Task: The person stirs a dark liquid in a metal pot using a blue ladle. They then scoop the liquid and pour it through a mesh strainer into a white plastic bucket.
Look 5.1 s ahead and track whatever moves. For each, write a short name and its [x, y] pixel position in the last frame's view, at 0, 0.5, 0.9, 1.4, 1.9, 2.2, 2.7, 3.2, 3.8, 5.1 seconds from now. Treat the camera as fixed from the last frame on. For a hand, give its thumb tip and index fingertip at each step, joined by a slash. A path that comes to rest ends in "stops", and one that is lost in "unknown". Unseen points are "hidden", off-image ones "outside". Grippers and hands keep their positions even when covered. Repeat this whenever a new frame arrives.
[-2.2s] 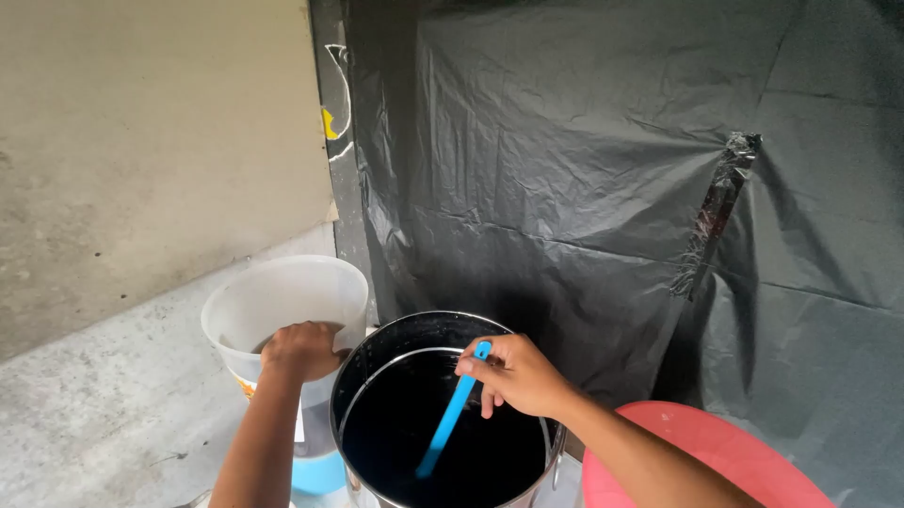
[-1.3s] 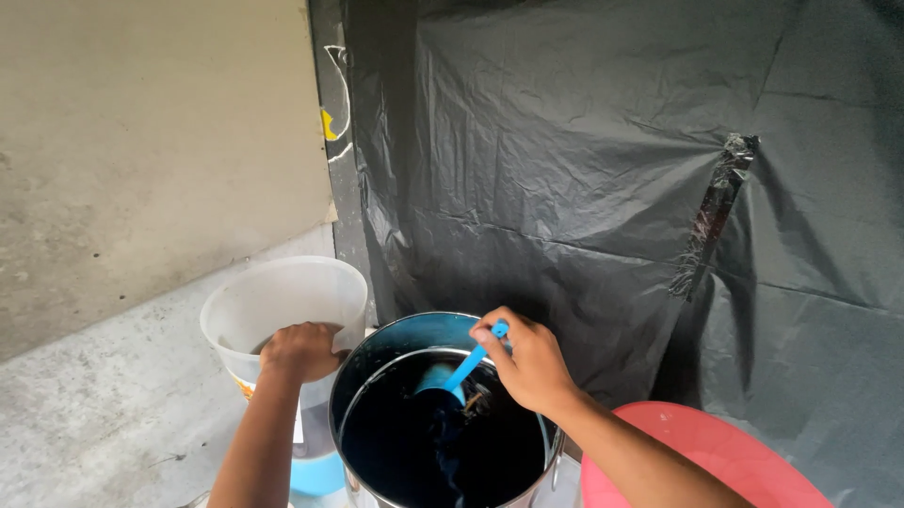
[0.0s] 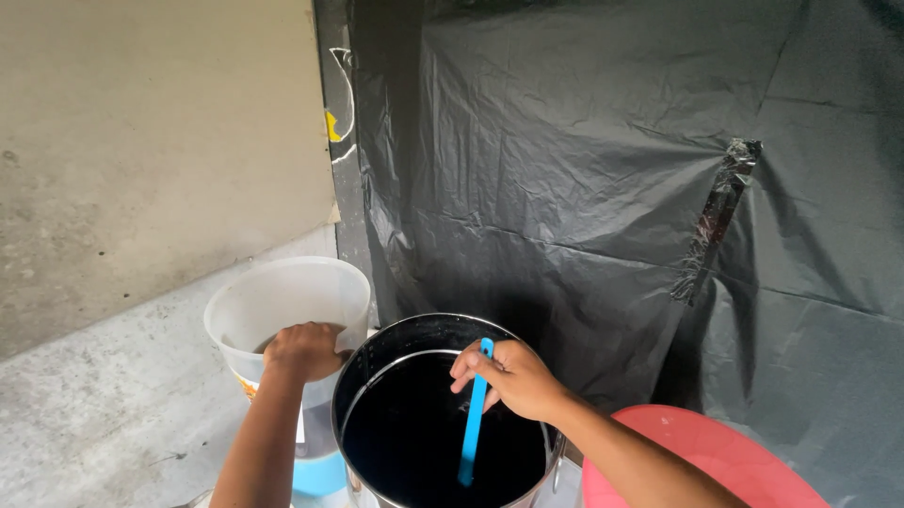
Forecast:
blue plastic ladle: [473, 423] [443, 415] [445, 392] [480, 384] [498, 408] [489, 422] [454, 415] [436, 399] [465, 385] [458, 423]
left hand: [351, 354]/[343, 328] [351, 354]/[341, 327] [351, 355]/[342, 331] [343, 354]/[325, 347] [345, 355]/[327, 345] [352, 355]/[342, 329] stops
right hand: [465, 353]/[454, 377] [466, 353]/[454, 363] [459, 362]/[449, 369] [480, 332]/[489, 354] [479, 343]/[492, 369] [469, 352]/[478, 379] [465, 355]/[463, 369] [456, 375]/[453, 373] [467, 371]/[476, 361] [455, 380]/[458, 394]

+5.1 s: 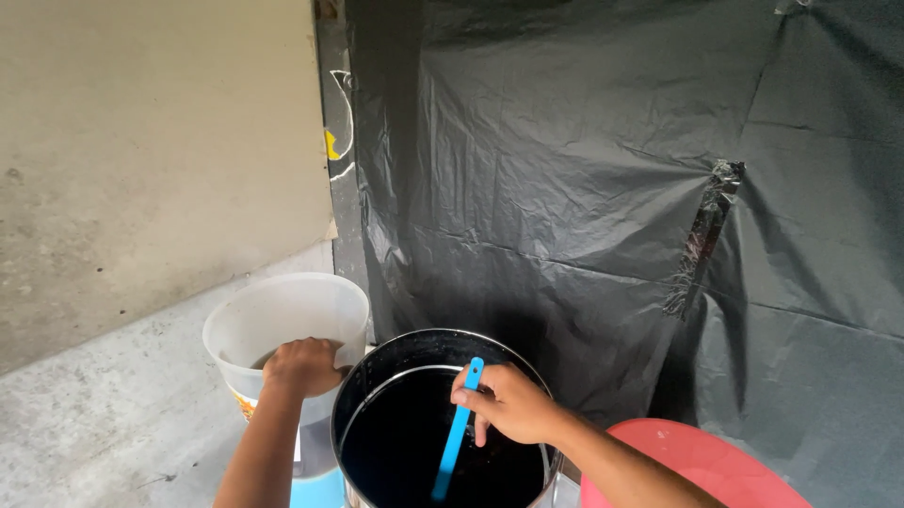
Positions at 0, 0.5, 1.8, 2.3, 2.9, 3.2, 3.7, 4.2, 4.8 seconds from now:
blue plastic ladle: [456, 436] [434, 422] [495, 422] [473, 437] [441, 424] [442, 410] [470, 400] [496, 424] [472, 441]
right hand: [454, 393]/[456, 408] [454, 398]/[445, 397] [480, 374]/[497, 396] [454, 386]/[468, 411] [453, 382]/[453, 396] [457, 381]/[451, 390] [476, 362]/[486, 370] [476, 376]/[490, 392] [456, 398]/[467, 419]

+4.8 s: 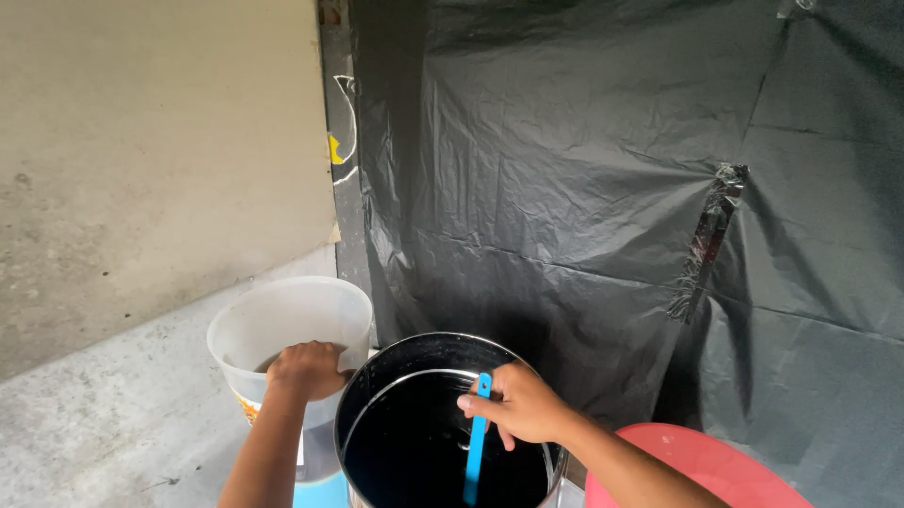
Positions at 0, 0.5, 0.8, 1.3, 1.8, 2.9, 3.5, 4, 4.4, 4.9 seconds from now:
blue plastic ladle: [476, 444] [444, 436] [436, 419] [465, 404] [493, 423] [445, 438] [450, 416] [484, 425] [489, 438] [466, 446]
right hand: [460, 401]/[471, 423] [455, 398]/[444, 400] [458, 388]/[449, 390] [465, 382]/[478, 395] [473, 375]/[512, 393] [450, 404]/[450, 414] [453, 404]/[452, 408] [463, 398]/[490, 405] [462, 399]/[497, 412] [455, 412]/[460, 426]

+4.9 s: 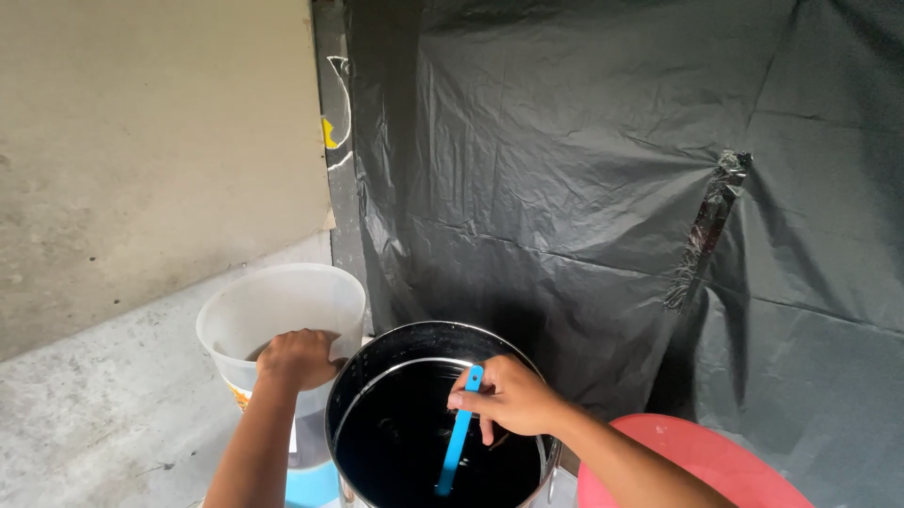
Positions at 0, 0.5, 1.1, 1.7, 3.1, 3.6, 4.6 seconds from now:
blue plastic ladle: [459, 435] [439, 412] [466, 386] [493, 409] [436, 393] [462, 388] [469, 434]
left hand: [346, 362]/[336, 335] [346, 362]/[336, 336] [344, 360]/[319, 352] [346, 362]/[327, 348] [346, 361]/[333, 340] stops
right hand: [448, 400]/[453, 415] [457, 375]/[452, 386] [481, 353]/[481, 366] [474, 358]/[515, 378] [464, 348]/[460, 363] [465, 355]/[477, 357] [449, 386]/[483, 407]

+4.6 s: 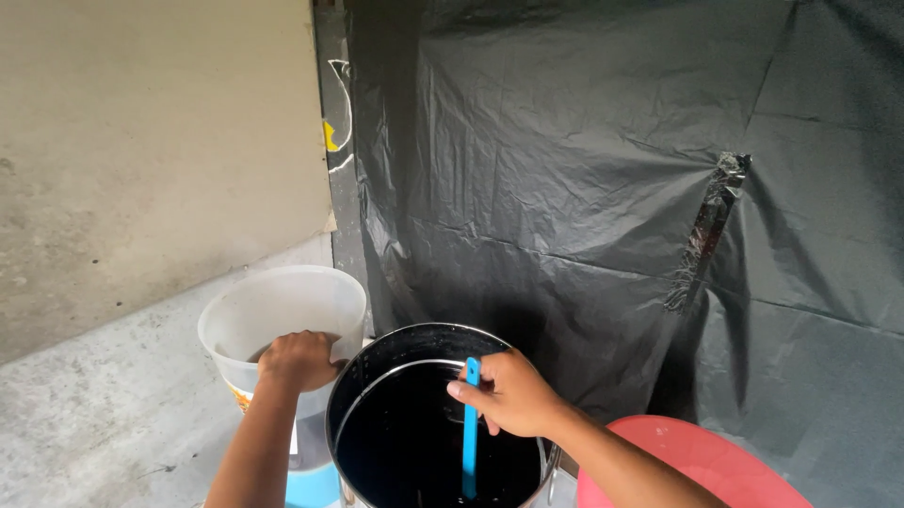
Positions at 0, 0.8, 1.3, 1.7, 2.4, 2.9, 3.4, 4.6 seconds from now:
blue plastic ladle: [470, 433] [433, 415] [444, 393] [469, 405] [474, 429] [448, 428] [435, 404] [482, 421]
right hand: [450, 386]/[484, 406] [450, 378]/[443, 383] [458, 367]/[456, 374] [461, 379]/[474, 388] [452, 389]/[485, 402] [449, 380]/[435, 372] [456, 367]/[443, 344] [455, 378]/[464, 371]

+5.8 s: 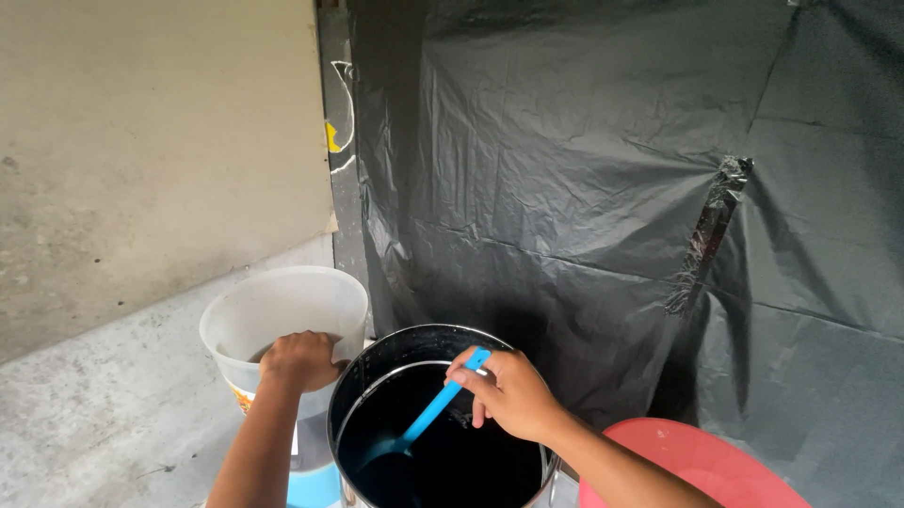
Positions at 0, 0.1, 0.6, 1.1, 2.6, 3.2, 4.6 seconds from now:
blue plastic ladle: [429, 413] [430, 406] [455, 390] [487, 411] [434, 408] [469, 396] [438, 424]
right hand: [454, 372]/[448, 384] [454, 371]/[447, 383] [459, 371]/[470, 374] [468, 366]/[500, 379] [450, 382]/[441, 383] [466, 366]/[482, 371] [449, 384]/[450, 386]

